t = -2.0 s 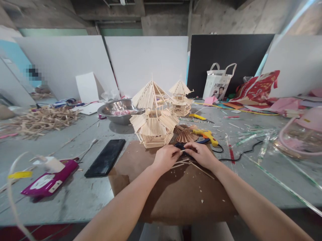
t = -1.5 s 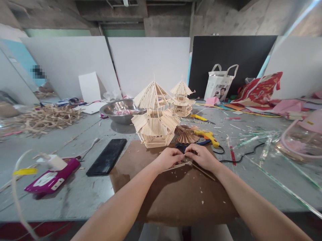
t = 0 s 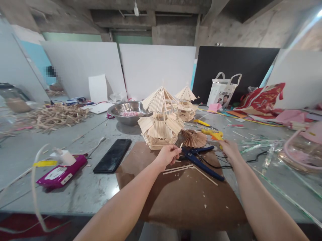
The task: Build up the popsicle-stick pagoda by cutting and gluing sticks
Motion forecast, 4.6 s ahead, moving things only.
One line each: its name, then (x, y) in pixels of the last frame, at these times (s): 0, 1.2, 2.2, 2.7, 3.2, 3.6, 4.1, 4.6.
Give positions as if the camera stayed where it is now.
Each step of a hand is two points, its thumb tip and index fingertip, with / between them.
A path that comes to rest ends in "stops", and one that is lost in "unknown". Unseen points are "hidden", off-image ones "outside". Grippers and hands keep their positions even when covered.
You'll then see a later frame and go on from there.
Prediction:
yellow hot glue gun: (215, 135) (210, 141) (204, 146) (204, 146) (205, 144) stops
right hand: (216, 140)/(216, 143) (203, 148)/(203, 148) (198, 152)/(198, 148) (198, 152)/(197, 148) (198, 151)/(197, 147) (199, 149)/(200, 149) (199, 149)/(200, 149) (200, 149)/(199, 147)

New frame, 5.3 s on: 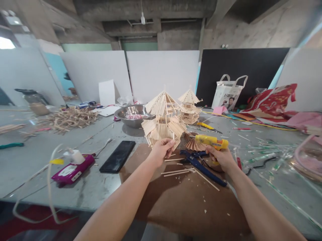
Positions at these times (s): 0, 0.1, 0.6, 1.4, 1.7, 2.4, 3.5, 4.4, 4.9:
short wooden stick: (174, 137) (170, 130) (167, 119) (166, 118) (166, 117) (166, 117) (166, 116) (166, 115) (170, 126)
left hand: (176, 141)/(174, 145) (173, 135)/(171, 140) (169, 119)/(165, 123) (167, 116)/(164, 119) (167, 115)/(163, 119) (166, 115)/(164, 119) (166, 115)/(165, 117) (165, 113)/(166, 118) (179, 157)/(179, 158)

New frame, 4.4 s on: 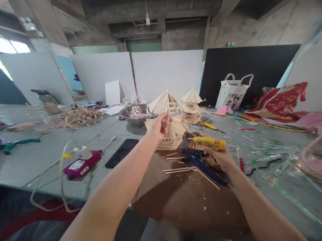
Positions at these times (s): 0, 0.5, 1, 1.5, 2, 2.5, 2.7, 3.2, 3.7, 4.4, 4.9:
short wooden stick: (168, 114) (171, 125) (175, 135) (178, 144) (172, 134) (167, 120) (167, 119) (167, 118) (167, 117) (168, 118) (168, 122)
left hand: (167, 112)/(168, 117) (180, 155)/(180, 157) (181, 163)/(180, 164) (177, 146)/(177, 146) (170, 137)/(170, 134) (166, 121)/(164, 120) (168, 120)/(165, 119) (168, 116)/(164, 117) (169, 116)/(157, 108) (169, 116)/(155, 108) (169, 126)/(155, 114)

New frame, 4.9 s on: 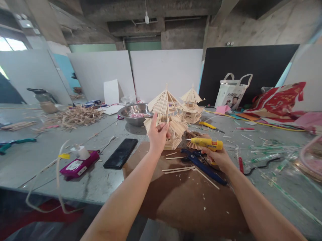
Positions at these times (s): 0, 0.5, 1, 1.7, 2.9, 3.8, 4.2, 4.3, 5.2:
short wooden stick: (168, 122) (182, 142) (182, 143) (182, 143) (183, 143) (170, 126) (167, 118) (168, 117) (167, 115)
left hand: (169, 125)/(154, 113) (180, 145)/(179, 130) (181, 146)/(181, 131) (181, 146)/(181, 131) (181, 146)/(181, 132) (173, 127)/(157, 115) (168, 119)/(152, 107) (168, 118)/(152, 107) (168, 116)/(152, 106)

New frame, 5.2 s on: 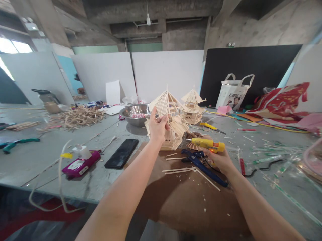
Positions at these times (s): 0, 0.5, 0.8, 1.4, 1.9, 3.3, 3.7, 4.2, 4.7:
left hand: (168, 116)/(152, 107) (169, 116)/(153, 107) (169, 116)/(153, 107) (168, 116)/(153, 108) (169, 116)/(153, 108) (169, 114)/(153, 108) (169, 114)/(153, 108) (168, 120)/(153, 111) (175, 144)/(177, 142)
right hand: (202, 149)/(203, 145) (202, 149)/(203, 146) (202, 149)/(204, 147) (203, 149)/(204, 146) (202, 149)/(203, 146) (202, 150)/(202, 145) (202, 150)/(202, 146) (202, 149)/(202, 146) (206, 145)/(209, 148)

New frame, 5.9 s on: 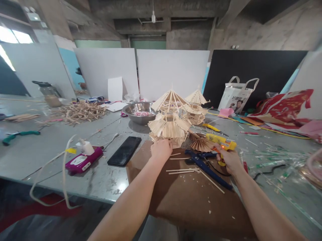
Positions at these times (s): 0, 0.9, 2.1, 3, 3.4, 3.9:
yellow hot glue gun: (224, 143) (224, 143) (219, 146) stops
left hand: (171, 143)/(169, 145) (180, 150)/(177, 154) (165, 128)/(164, 126) unknown
right hand: (215, 144)/(216, 146) (217, 146)/(219, 147) (221, 146)/(224, 144) (219, 146)/(219, 145) stops

